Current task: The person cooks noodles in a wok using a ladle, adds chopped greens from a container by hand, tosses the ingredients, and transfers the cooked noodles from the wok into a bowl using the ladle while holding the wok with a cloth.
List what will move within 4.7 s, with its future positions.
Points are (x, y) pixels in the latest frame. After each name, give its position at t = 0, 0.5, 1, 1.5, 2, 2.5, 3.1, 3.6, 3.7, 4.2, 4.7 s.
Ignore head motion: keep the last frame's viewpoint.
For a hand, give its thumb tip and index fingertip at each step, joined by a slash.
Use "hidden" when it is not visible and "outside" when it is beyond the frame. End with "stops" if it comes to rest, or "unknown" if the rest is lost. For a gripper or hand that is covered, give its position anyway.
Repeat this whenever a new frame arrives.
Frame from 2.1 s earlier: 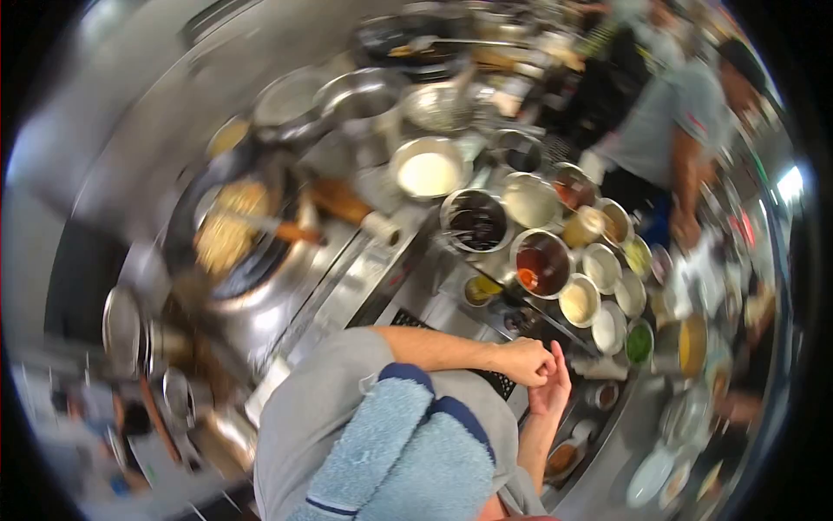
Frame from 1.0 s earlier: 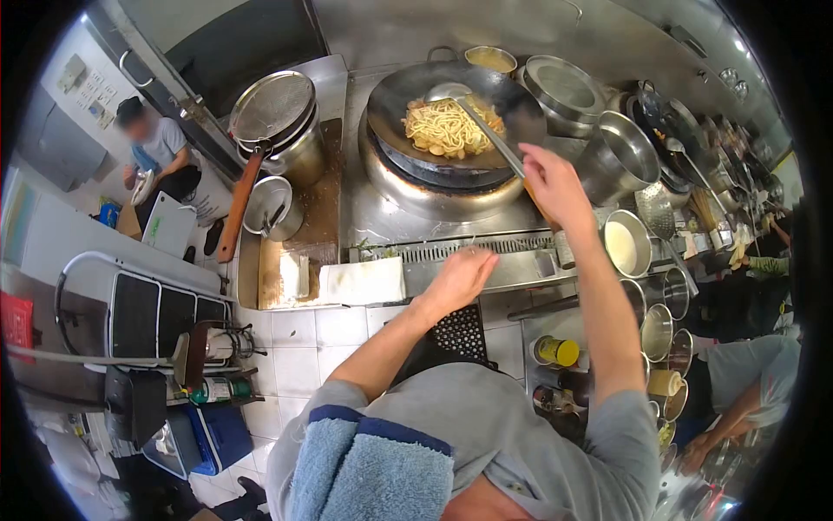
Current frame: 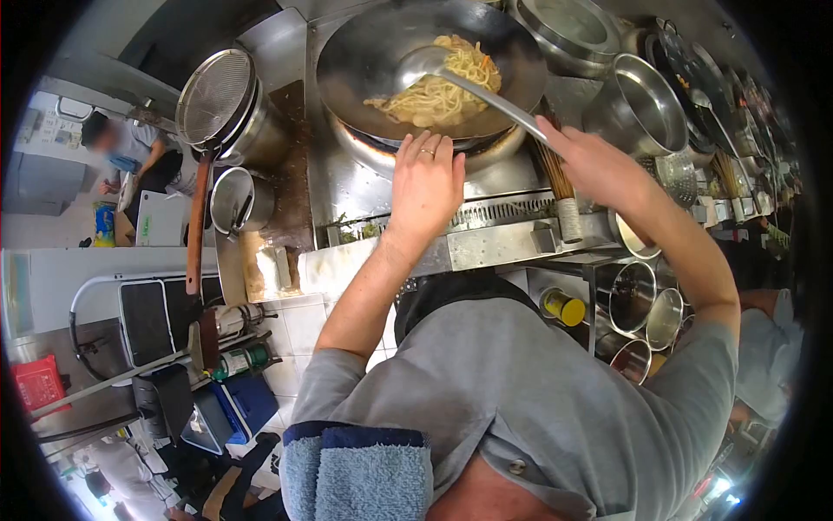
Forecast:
steel ladle with wooden handle: (508, 108) (519, 155) (500, 126) (530, 162) (561, 159) (530, 134) (501, 95) (549, 93) (574, 106) (575, 126) (521, 127)
stir-fried noodles: (440, 87) (444, 61) (425, 32) (440, 79) (426, 75) stops
left hand: (459, 157)/(450, 142) (478, 151)/(470, 159) (483, 199)/(476, 203) (479, 160)/(471, 163) (472, 151)/(462, 158) (455, 209)/(450, 190) (433, 278)/(431, 270) (415, 280)/(417, 272) (422, 272)/(425, 262) (464, 196)/(466, 182) (462, 159)/(462, 135)
right hand: (561, 162)/(541, 115) (553, 215)/(546, 163) (532, 186)/(523, 136) (564, 225)/(550, 171) (562, 215)/(572, 166) (535, 202)/(544, 159) (512, 133)/(506, 90) (620, 183)/(597, 125) (640, 203)/(622, 140) (595, 198)/(594, 151) (533, 198)/(537, 148)

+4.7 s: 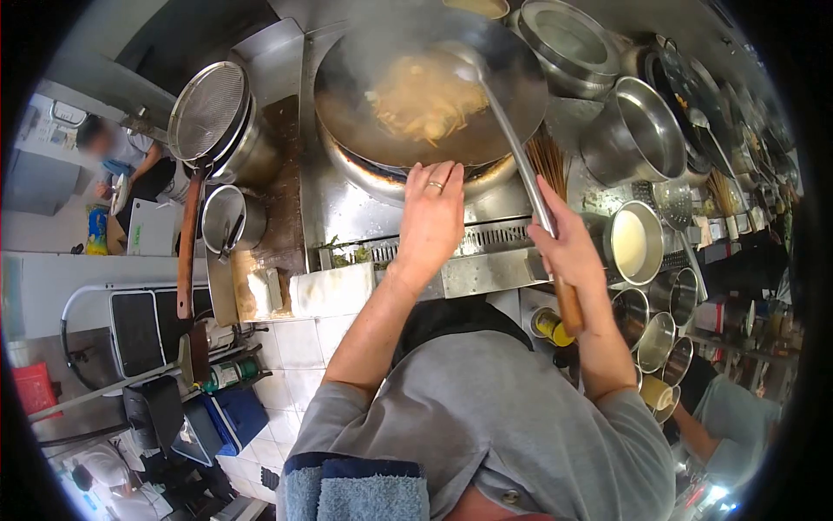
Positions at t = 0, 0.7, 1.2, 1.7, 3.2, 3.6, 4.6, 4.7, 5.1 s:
steel ladle with wooden handle: (521, 159) (533, 177) (535, 122) (492, 118) (474, 119) (494, 115) (584, 157) (566, 148) (564, 137)
left hand: (459, 192)/(460, 167) (458, 191)/(456, 173) (468, 178)/(458, 185) (473, 179)/(462, 186) (440, 327)/(447, 319) (420, 320)/(426, 314) (485, 274)/(491, 257) (478, 261)/(485, 242) (454, 230)/(454, 204)
right hand: (530, 233)/(536, 181) (578, 275)/(573, 214) (540, 192)/(548, 145) (500, 166)/(503, 123) (571, 163)/(567, 123) (553, 202)/(546, 148) (635, 226)/(616, 175) (622, 217)/(603, 167) (569, 207)/(575, 160)

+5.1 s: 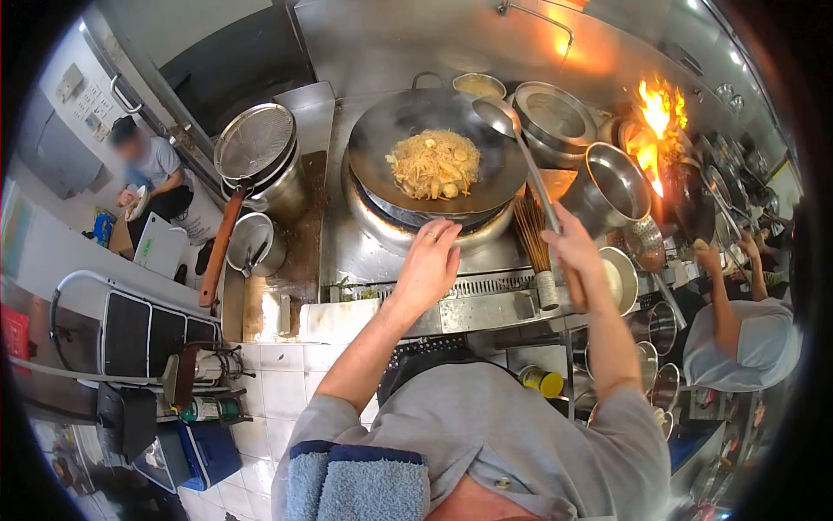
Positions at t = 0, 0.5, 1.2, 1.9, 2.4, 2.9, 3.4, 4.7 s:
steel ladle with wooden handle: (540, 186) (509, 184) (472, 182) (505, 231) (518, 222) (482, 181) (483, 159) (495, 187)
left hand: (456, 248)/(457, 227) (461, 236)/(457, 218) (462, 243)/(458, 214) (461, 246)/(460, 213) (462, 245)/(459, 214) (462, 250)/(456, 214) (458, 251)/(453, 217) (464, 443)/(466, 432)
right hand: (545, 237)/(549, 202) (504, 224)/(502, 203) (510, 216)/(491, 185) (542, 284)/(529, 243) (548, 274)/(538, 228) (531, 219)/(504, 187) (506, 204)/(498, 167) (476, 451)/(446, 404)

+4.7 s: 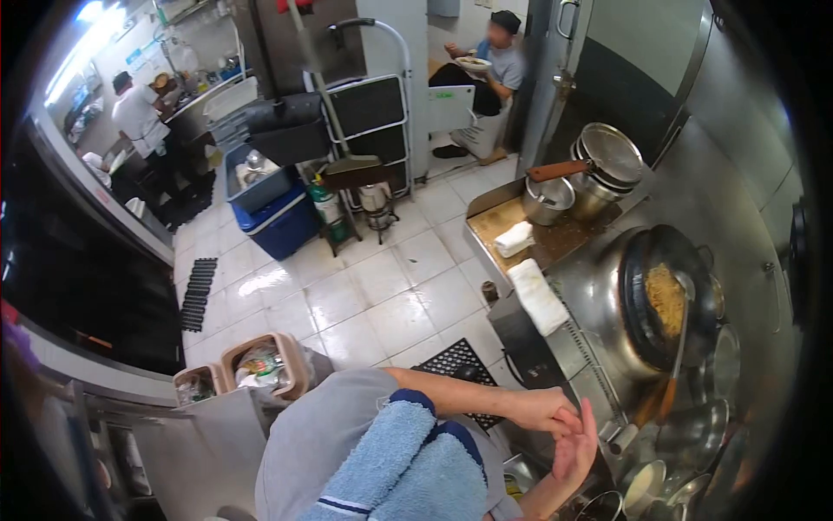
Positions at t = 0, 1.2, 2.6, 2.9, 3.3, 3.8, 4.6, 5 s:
left hand: (566, 434)/(573, 430) (482, 450)/(541, 408) (462, 455)/(457, 462) (459, 447)/(453, 455) (457, 439)/(452, 450) stops
right hand: (590, 439)/(585, 400) (404, 421)/(474, 383) (457, 446)/(456, 436) (450, 435)/(449, 427) (438, 421)/(440, 413) stops

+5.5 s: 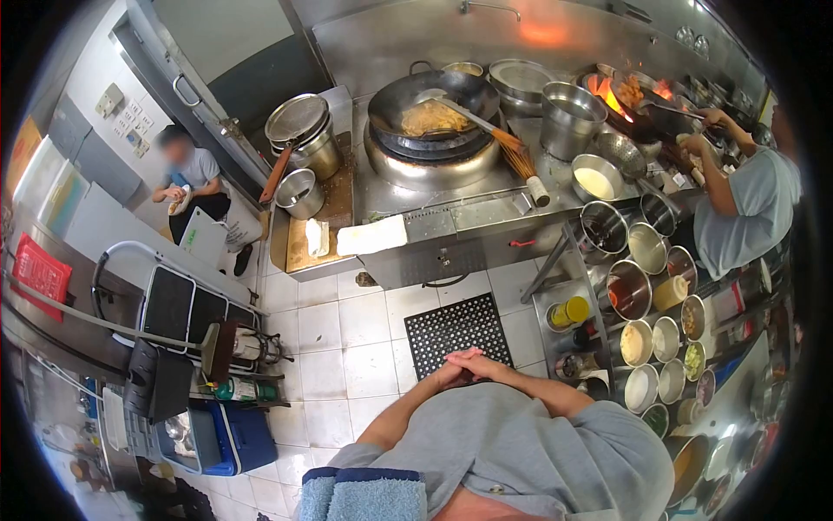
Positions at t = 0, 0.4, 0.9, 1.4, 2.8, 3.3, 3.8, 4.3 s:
left hand: (471, 350)/(480, 359) (471, 349)/(480, 359) (450, 349)/(461, 357) (451, 346)/(464, 352) (550, 379)/(589, 357) (545, 449)/(572, 460) outside/(613, 517) unknown
right hand: (448, 358)/(445, 357) (446, 355)/(444, 356) (427, 357)/(426, 358) (434, 357)/(430, 361) (617, 344)/(607, 308) (594, 400)/(591, 357) unknown

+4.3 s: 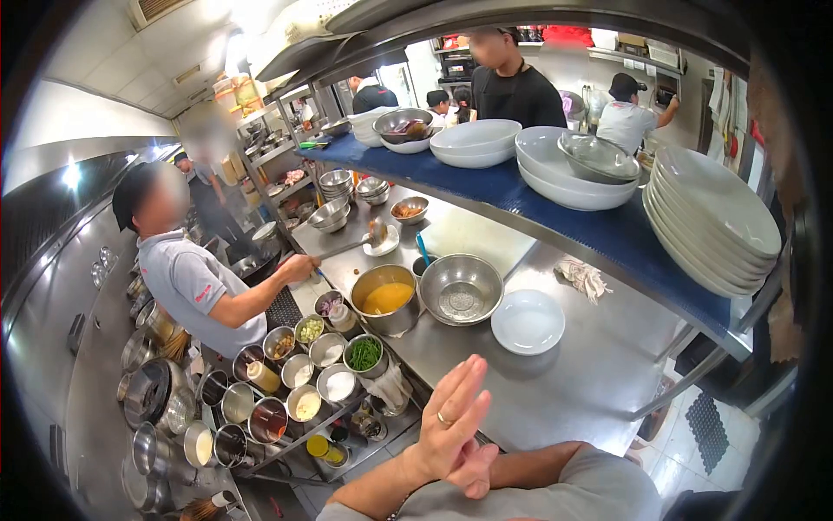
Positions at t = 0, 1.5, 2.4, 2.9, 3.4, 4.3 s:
shallow white bowl: (527, 322) (527, 322) (527, 322) (527, 322) (527, 322) (554, 405)
left hand: (487, 441)/(482, 383) (492, 373)/(502, 354) (490, 320)/(512, 340) (479, 342)/(507, 361) (464, 419)/(468, 405) (385, 489)/(390, 487)
right hand: (464, 481)/(428, 418) (467, 430)/(476, 382) (487, 323)/(472, 331) (480, 357)/(472, 366) (495, 377)/(505, 356) (535, 447)/(549, 435)

